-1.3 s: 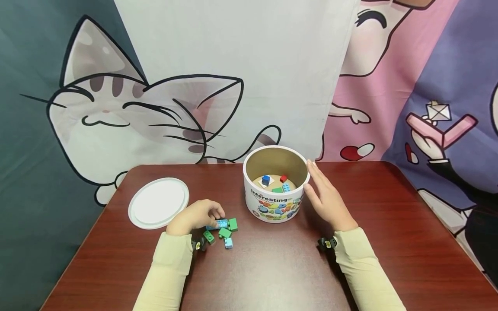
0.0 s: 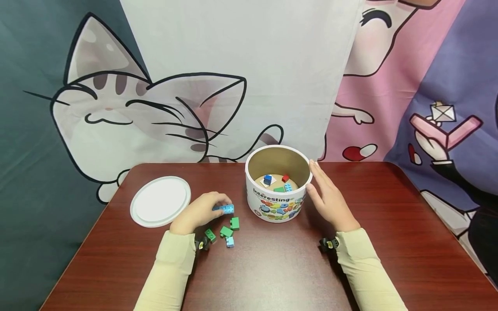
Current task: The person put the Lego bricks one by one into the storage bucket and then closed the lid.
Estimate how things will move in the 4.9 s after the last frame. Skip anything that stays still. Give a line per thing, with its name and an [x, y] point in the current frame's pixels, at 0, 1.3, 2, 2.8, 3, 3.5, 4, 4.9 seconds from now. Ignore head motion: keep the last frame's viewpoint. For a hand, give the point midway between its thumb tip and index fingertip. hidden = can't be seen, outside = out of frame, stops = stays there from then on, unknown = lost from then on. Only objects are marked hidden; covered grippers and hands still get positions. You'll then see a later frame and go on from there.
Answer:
long light blue brick: [225, 209] [243, 185] [261, 157] hidden hidden hidden hidden hidden
left hand: [226, 211] [245, 186] [259, 155] [245, 162] [239, 173] [236, 201] [236, 219] [235, 224]

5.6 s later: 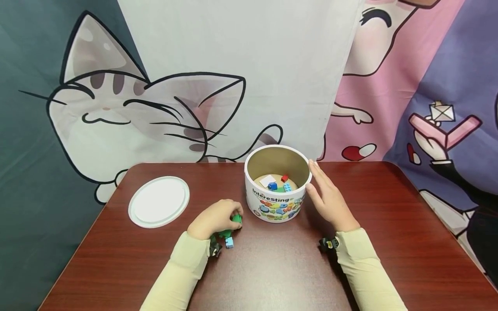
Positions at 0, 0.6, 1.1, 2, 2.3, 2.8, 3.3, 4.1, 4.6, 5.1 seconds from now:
green brick: [237, 219] [239, 204] [237, 193] [241, 177] [251, 168] [273, 164] [286, 168] hidden hidden hidden
left hand: [239, 223] [241, 207] [238, 195] [241, 179] [251, 169] [273, 165] [287, 166] [260, 162] [232, 195] [216, 227]

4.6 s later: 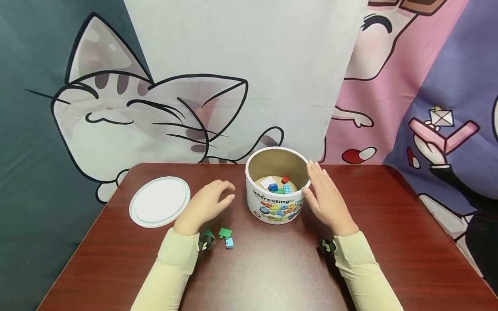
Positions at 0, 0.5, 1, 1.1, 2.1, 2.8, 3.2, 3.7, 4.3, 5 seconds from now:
green brick: [209, 234] [209, 234] [211, 240] [211, 239] [211, 236] [216, 220] [226, 204] [237, 184] [256, 166] [274, 159]
left hand: [233, 195] [217, 227] [212, 236] [211, 236] [210, 242] [217, 224] [227, 208] [236, 188] [255, 169] [275, 160]

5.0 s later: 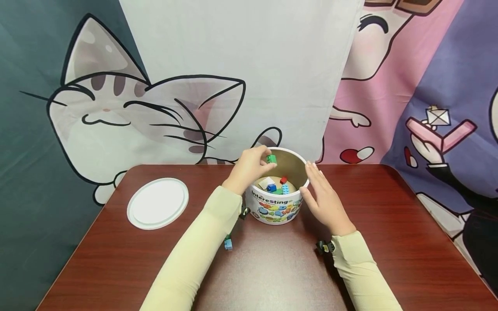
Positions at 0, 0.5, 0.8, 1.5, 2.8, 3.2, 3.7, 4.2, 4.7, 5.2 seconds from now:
green brick: [272, 160] [273, 187] stops
green brick: [224, 234] [224, 234] [224, 234] [224, 234] [226, 230] [229, 217] [232, 203] [234, 191] [241, 181] [249, 163]
left hand: [273, 161] [268, 155] [253, 159] [230, 214] [224, 232] [228, 219] [232, 205] [233, 193] [238, 181] [247, 164]

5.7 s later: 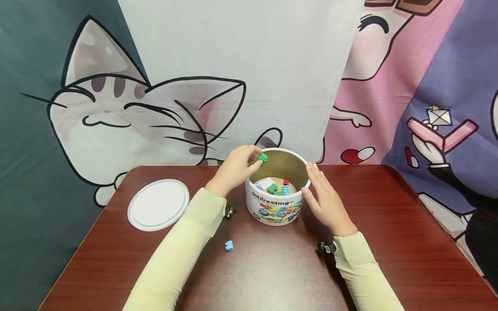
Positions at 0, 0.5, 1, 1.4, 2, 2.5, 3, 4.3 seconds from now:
small light blue brick: [229, 245] [229, 245] [229, 245] [229, 245] [229, 245] [229, 245] [232, 239] [241, 195]
left hand: [261, 159] [264, 160] [246, 167] [237, 191] [229, 235] [227, 248] [229, 242] [240, 199]

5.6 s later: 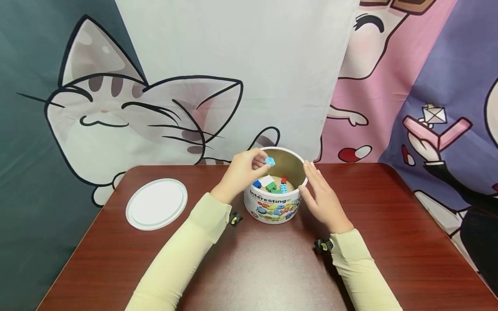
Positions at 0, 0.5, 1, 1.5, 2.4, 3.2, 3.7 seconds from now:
small light blue brick: [269, 162] [279, 170] [269, 180] stops
left hand: [268, 164] [274, 158] [260, 155] [221, 168] [144, 181] [118, 208] [123, 213]
right hand: [301, 177] [301, 177] [301, 177] [302, 177] [274, 200] [196, 217] [186, 211]

